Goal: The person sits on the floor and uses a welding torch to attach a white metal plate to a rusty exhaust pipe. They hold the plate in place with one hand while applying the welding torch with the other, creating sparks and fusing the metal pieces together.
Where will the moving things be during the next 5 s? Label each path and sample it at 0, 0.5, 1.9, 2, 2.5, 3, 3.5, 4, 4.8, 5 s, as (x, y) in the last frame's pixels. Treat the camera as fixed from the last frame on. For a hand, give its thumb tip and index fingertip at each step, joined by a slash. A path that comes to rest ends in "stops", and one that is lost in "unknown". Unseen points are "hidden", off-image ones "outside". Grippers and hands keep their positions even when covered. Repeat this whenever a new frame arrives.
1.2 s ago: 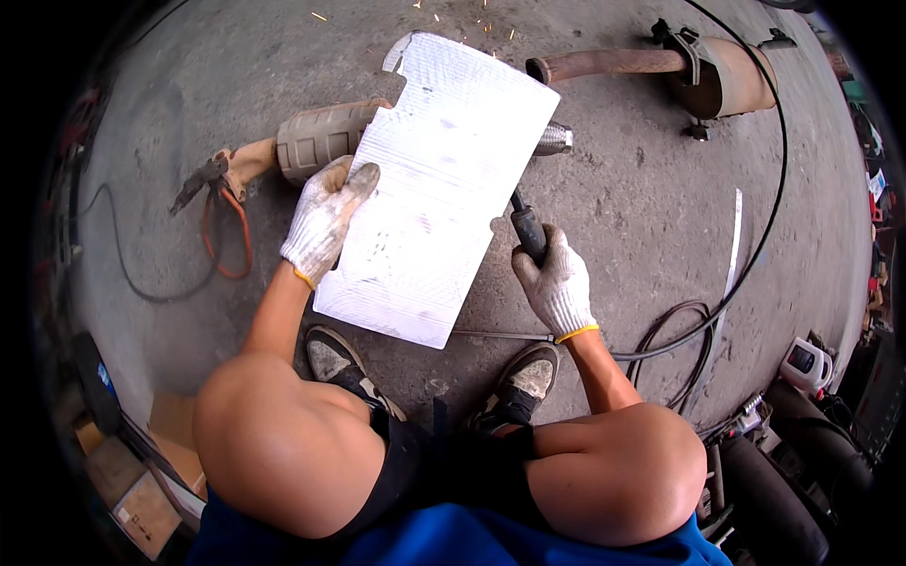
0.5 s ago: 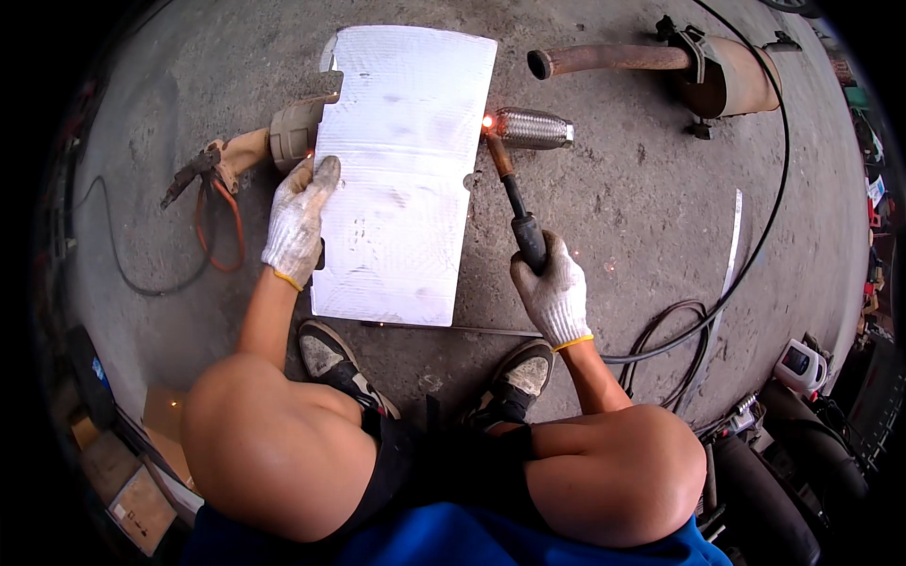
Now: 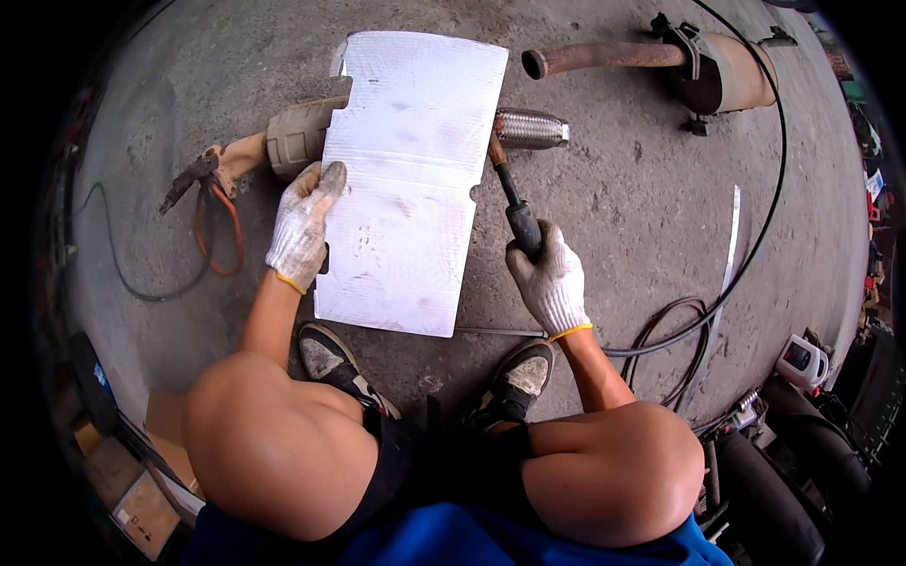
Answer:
white cardboard sheet: (406, 180) (422, 189) (401, 181) (407, 183) (423, 186) (422, 186) (396, 171) (428, 188) (417, 186) (389, 178)
left hand: (339, 165)/(352, 165) (361, 164)/(371, 165) (336, 166)/(347, 168) (343, 165)/(354, 169) (364, 166)/(373, 166) (360, 163)/(370, 163) (331, 161)/(343, 161) (366, 168)/(375, 168) (353, 168)/(364, 169) (323, 167)/(336, 166)

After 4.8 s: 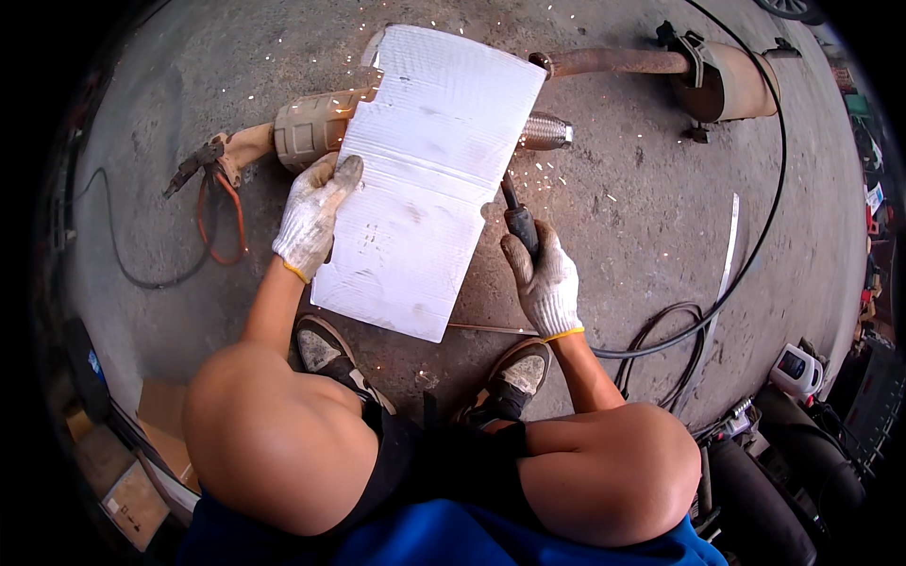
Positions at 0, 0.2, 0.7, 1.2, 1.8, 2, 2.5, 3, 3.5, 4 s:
white cardboard sheet: (420, 181) (394, 172) (400, 174) (420, 186) (389, 170) (389, 171) (402, 182) (399, 179) stops
left hand: (359, 160)/(369, 163) (329, 159)/(342, 158) (331, 158)/(345, 157) (357, 162)/(366, 171) (324, 157)/(333, 157) (323, 156)/(330, 160) (337, 163)/(349, 164) unknown

